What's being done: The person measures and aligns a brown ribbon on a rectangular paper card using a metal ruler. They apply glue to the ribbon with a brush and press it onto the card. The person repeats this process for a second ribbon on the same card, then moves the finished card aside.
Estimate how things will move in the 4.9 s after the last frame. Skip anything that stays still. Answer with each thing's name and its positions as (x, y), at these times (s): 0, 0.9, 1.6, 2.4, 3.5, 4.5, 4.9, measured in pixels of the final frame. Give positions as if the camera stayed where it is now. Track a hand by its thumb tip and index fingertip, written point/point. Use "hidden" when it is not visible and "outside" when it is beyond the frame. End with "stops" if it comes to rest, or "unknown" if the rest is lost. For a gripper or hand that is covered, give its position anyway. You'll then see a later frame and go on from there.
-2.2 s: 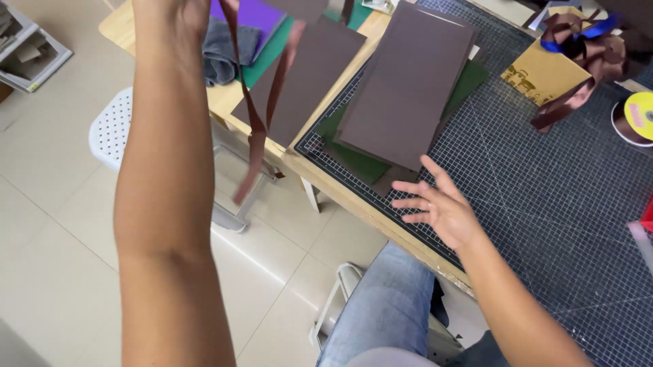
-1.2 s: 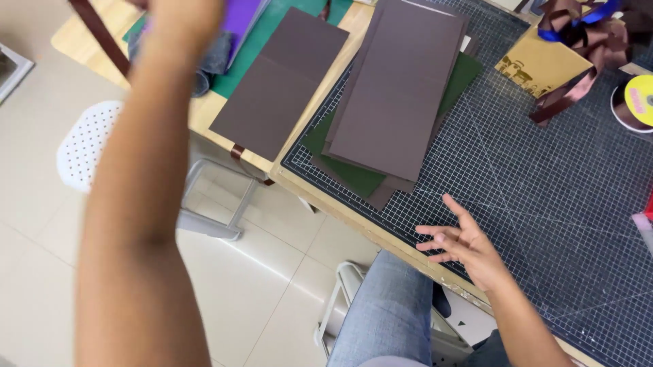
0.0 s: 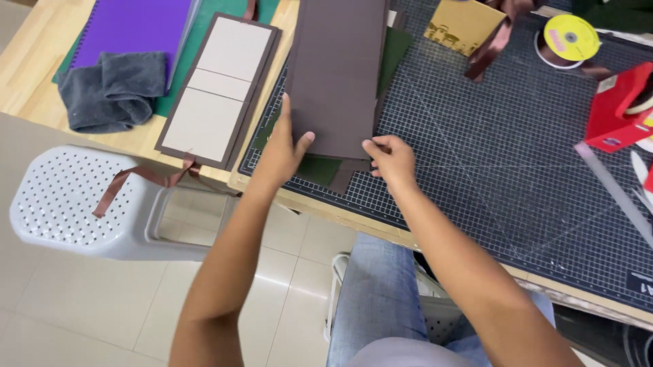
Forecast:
brown card with cream panels: (337, 66) (440, 180) (506, 141) stops
metal ruler: (620, 198) (620, 198) (620, 198) outside outside outside outside
left hand: (310, 133)/(284, 93) (409, 260)/(377, 248) (491, 264)/(448, 217) (502, 235)/(499, 189) (495, 226)/(494, 181) (494, 227)/(494, 184) (501, 225)/(496, 187)
right hand: (365, 144)/(375, 142) (469, 242)/(437, 240) (582, 189)/(589, 182) (619, 230)/(627, 213) (617, 233)/(621, 203) (596, 312)/(619, 285) outside

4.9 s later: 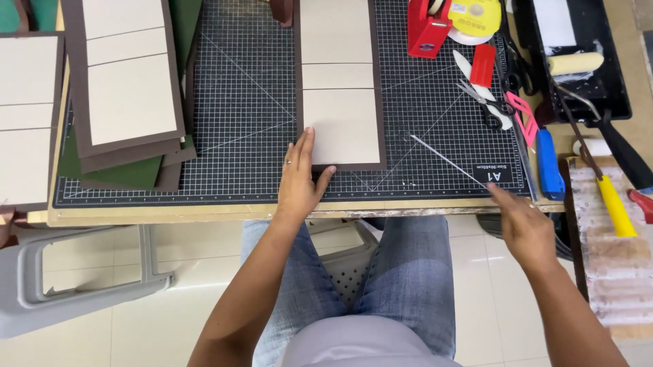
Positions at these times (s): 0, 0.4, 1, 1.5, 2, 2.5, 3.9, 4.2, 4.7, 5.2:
metal ruler: (469, 176) (411, 151) (418, 149) (418, 148) (421, 147) stops
left hand: (333, 165)/(310, 130) (340, 163)/(329, 126) (345, 163)/(341, 129) (344, 165)/(338, 128) (344, 166)/(340, 127) (344, 167)/(346, 129) (344, 167)/(340, 125) stops
right hand: (506, 205)/(486, 188) (436, 159)/(418, 148) (441, 155)/(434, 143) (437, 155)/(434, 142) stops

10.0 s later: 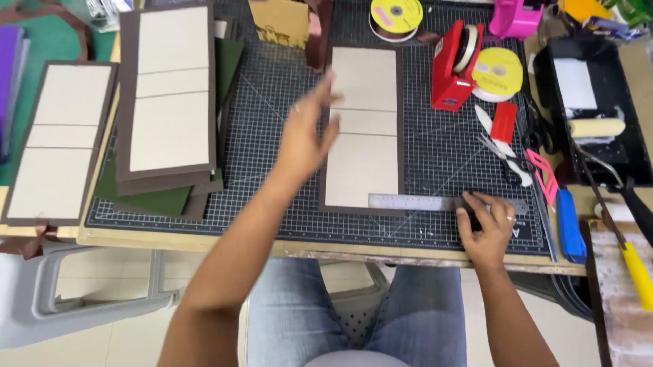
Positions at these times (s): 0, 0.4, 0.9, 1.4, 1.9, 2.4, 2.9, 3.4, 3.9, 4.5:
brown satin ribbon strip: hidden (313, 38) (322, 78) (337, 145) (366, 277) (387, 253) (394, 237) (429, 249) (488, 220) (504, 214)
left hand: (337, 116)/(329, 72) (323, 32)/(270, 16) unknown
right hand: (460, 208)/(464, 194) (464, 206)/(469, 193) (466, 209)/(470, 199) (442, 214)/(445, 195) (401, 253)/(381, 253) (418, 267)/(412, 259) (461, 291)/(468, 290) (441, 256)/(438, 259) (597, 234)/(600, 228) (633, 225)/(638, 211)

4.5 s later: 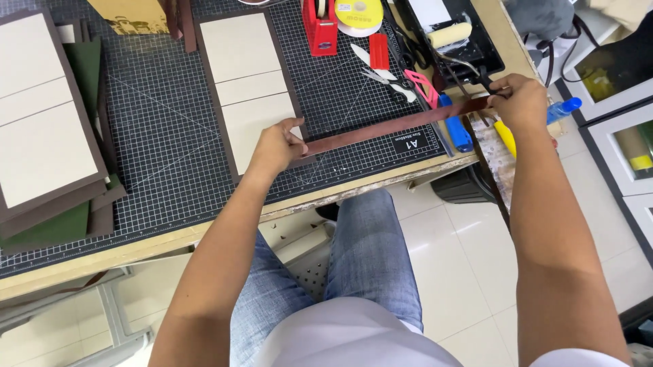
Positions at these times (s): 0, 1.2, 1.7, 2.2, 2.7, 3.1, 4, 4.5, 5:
brown satin ribbon strip: (393, 125) (356, 168) (313, 168) (349, 193) (347, 185) (344, 185) (331, 202) (325, 215) (326, 216)
long dark glue brush: (459, 84) (459, 84) (459, 84) (476, 70) (453, 4) (450, 3) (415, 171) (382, 181) (390, 185)
left hand: (303, 150)/(303, 121) (348, 176)/(301, 124) (316, 176)/(293, 136) (300, 183)/(280, 146) (305, 181)/(293, 148) (304, 181)/(297, 151) (300, 185)/(269, 145) (294, 194)/(257, 150) (294, 196)/(252, 150)
right hand: (490, 100)/(490, 88) (358, 170)/(355, 170) (400, 145)/(410, 130) (482, 78)/(484, 78) outside outside (408, 168)/(392, 162) (365, 179)/(347, 178) (371, 180)/(352, 179)

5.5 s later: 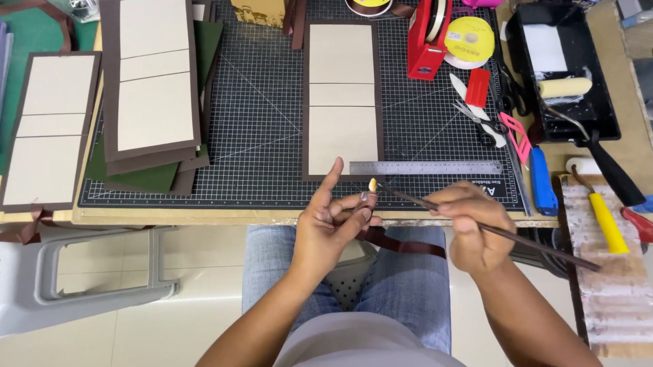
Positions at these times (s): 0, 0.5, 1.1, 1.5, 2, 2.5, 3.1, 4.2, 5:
long dark glue brush: (477, 224) (465, 221) (471, 223) (474, 235) (476, 231) (480, 223) (484, 230) (521, 175) (442, 229)
left hand: (369, 216)/(343, 163) (365, 215)/(340, 163) (362, 215)/(336, 164) (362, 216)/(337, 166) (362, 215)/(338, 165) (362, 214)/(338, 165) (361, 215)/(337, 166) (356, 214)/(325, 163) (360, 216)/(331, 164)
right hand: (459, 219)/(438, 213) (449, 218)/(428, 213) (453, 221)/(433, 214) (454, 228)/(433, 221) (455, 225)/(435, 219) (461, 220)/(440, 214) (462, 225)/(440, 219) (527, 172)/(518, 169) (424, 218)/(409, 214)

